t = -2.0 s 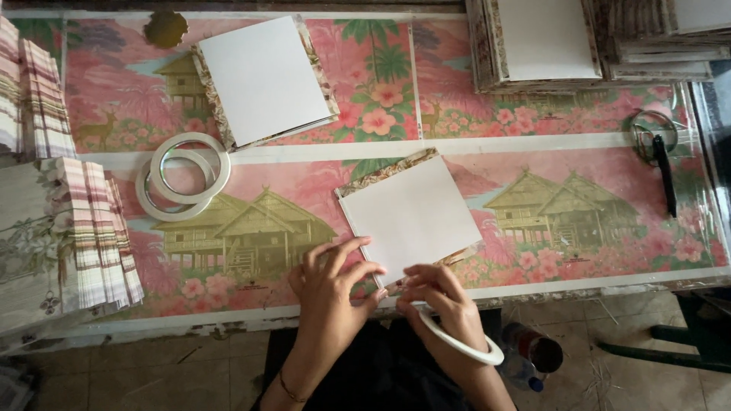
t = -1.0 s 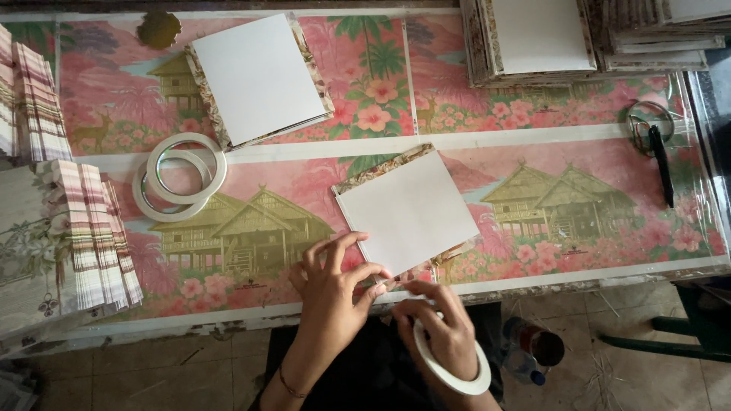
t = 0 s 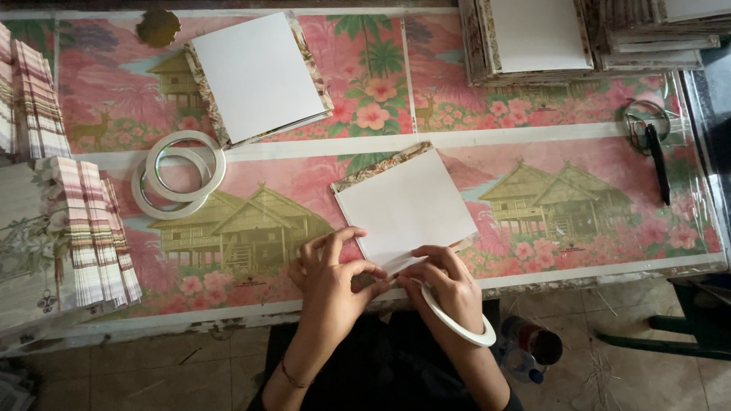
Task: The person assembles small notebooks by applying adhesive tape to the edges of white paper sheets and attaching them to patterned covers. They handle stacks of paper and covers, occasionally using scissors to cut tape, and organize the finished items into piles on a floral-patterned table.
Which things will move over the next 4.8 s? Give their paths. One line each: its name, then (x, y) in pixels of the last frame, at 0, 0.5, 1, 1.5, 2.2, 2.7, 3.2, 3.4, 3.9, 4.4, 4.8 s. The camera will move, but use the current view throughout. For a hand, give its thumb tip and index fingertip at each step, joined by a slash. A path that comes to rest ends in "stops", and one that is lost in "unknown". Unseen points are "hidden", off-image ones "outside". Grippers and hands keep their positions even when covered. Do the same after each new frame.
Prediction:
white card with floral border: (405, 209) (405, 209) (405, 207) (401, 212) (402, 212) (408, 213) (412, 222) (411, 221) (412, 223) (411, 221) (405, 224)
white adhesive tape roll: (457, 314) (457, 314) (459, 314) (527, 277) (537, 260) (512, 292) (438, 330) (439, 343) (446, 334) (441, 321) (490, 304)
left hand: (390, 291)/(383, 285) (388, 291)/(375, 284) (390, 287)/(379, 282) (388, 288)/(370, 278) (384, 289)/(368, 280) (360, 267)/(352, 257) (386, 286)/(383, 280) (376, 278)/(367, 261) (376, 289)/(370, 261) (381, 291)/(369, 264) (376, 294)/(367, 265)
right hand: (404, 275)/(406, 276) (402, 277)/(407, 276) (401, 276)/(407, 276) (461, 259)/(460, 255) (480, 235)/(485, 236) (474, 263)/(477, 258) (389, 300)/(396, 297) (372, 326)/(382, 273) (395, 292)/(397, 296) (391, 283)/(399, 285) (427, 279)/(435, 271)

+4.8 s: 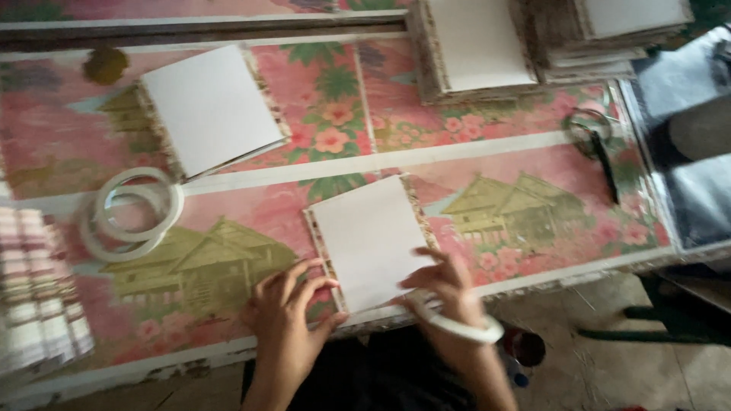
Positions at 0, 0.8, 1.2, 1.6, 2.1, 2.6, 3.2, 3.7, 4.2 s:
white card with floral border: (371, 244) (376, 241) (384, 238) (386, 235) (385, 233) (387, 233) (385, 234) (364, 231) (359, 231)
white adhesive tape roll: (457, 320) (486, 309) (425, 346) (424, 364) (425, 333) (445, 324) (507, 297) (465, 319) (461, 325)
left hand: (346, 318)/(335, 290) (341, 311)/(330, 285) (352, 287)/(342, 269) (351, 303)/(347, 292) (350, 306)/(350, 298) (357, 308)/(350, 300) (355, 310)/(346, 303) (307, 291)/(298, 277) (404, 288)/(403, 260)
right hand: (394, 300)/(401, 291) (448, 275)/(447, 272) (380, 313)/(381, 312) (368, 328)/(364, 311) (372, 299)/(379, 302) (385, 302)/(386, 291) (458, 267)/(460, 262) (424, 285)/(424, 283) (415, 291)/(417, 288)

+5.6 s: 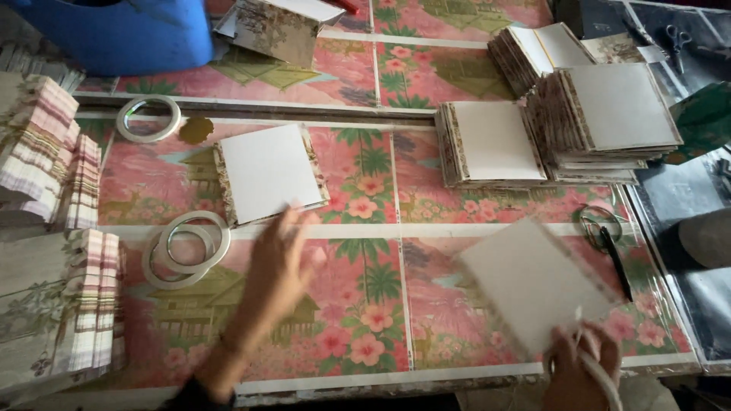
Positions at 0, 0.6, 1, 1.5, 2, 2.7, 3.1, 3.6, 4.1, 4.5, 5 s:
white card with floral border: (537, 285) (537, 255) stops
white card with floral border: (270, 172) (378, 315) (378, 317) (380, 314) (381, 310) (379, 313) (378, 313) (399, 311) (402, 297) stops
white adhesive tape roll: (589, 371) (495, 409) outside outside outside (498, 397) (477, 407) outside outside outside (435, 401)
left hand: (319, 248)/(313, 218) (386, 374)/(393, 347) (338, 370)/(333, 365) (333, 379)/(338, 364) (342, 379)/(337, 363) (339, 386)/(333, 366) (328, 373)/(321, 350) (372, 358)/(373, 352) (364, 361)/(364, 338) (365, 370)/(365, 341) (368, 362)/(365, 339)
right hand: (556, 334)/(567, 332) (456, 355)/(451, 349) (368, 382)/(367, 382) (351, 383)/(352, 383) (355, 379)/(352, 380) (447, 357)/(454, 359) (441, 359)/(452, 353) (395, 380)/(400, 388) (376, 387)/(379, 361) (392, 365)/(393, 368) (384, 362)/(391, 361)

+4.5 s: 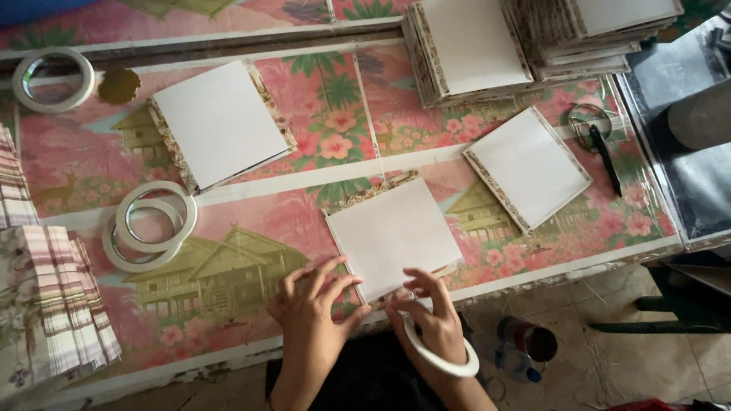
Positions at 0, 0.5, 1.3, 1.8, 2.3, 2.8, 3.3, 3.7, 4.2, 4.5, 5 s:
white card with floral border: (393, 237) (391, 238) (392, 238) (389, 238) (388, 237) (389, 235) (388, 234) (386, 235) (385, 235) (384, 234) (378, 240)
white adhesive tape roll: (441, 346) (437, 328) (518, 287) (500, 288) (416, 339) (429, 355) (427, 321) (459, 301) (513, 270) (505, 274) (435, 331)
left hand: (366, 311)/(361, 285) (367, 305)/(361, 284) (372, 308)/(360, 290) (371, 309)/(359, 290) (361, 289)/(352, 263) (359, 304)/(355, 288) (357, 305)/(357, 290) (365, 306)/(356, 291) (361, 306)/(354, 293) (360, 307)/(353, 292) (320, 265)/(311, 245)
right hand: (391, 304)/(392, 307) (383, 302)/(390, 300) (463, 266)/(471, 260) (459, 264)/(463, 262) (378, 310)/(379, 313) (379, 317)/(375, 309) (379, 297)/(385, 300) (396, 298)/(404, 287) (458, 258)/(468, 252) (455, 255)/(462, 252) (394, 312)/(395, 310)

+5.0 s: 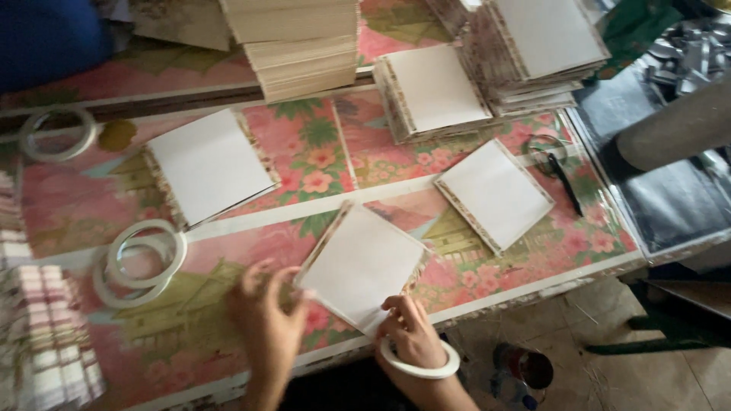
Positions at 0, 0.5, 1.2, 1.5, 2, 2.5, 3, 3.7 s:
white adhesive tape roll: (419, 355) (397, 358) (412, 374) (409, 377) (419, 375) (415, 350) (411, 343) (489, 295)
left hand: (306, 295)/(297, 275) (341, 314)/(342, 308) (338, 318)/(339, 306) (339, 317)/(338, 310) (343, 321)/(338, 311) (340, 329)/(340, 314) (346, 332)/(340, 323) (351, 331)/(342, 329)
right hand: (379, 338)/(380, 336) (346, 341)/(358, 326) (354, 350)/(351, 339) (359, 348)/(353, 343) (376, 338)/(368, 327) (362, 326)/(368, 322) (362, 325)/(367, 321) (438, 278)/(445, 275)

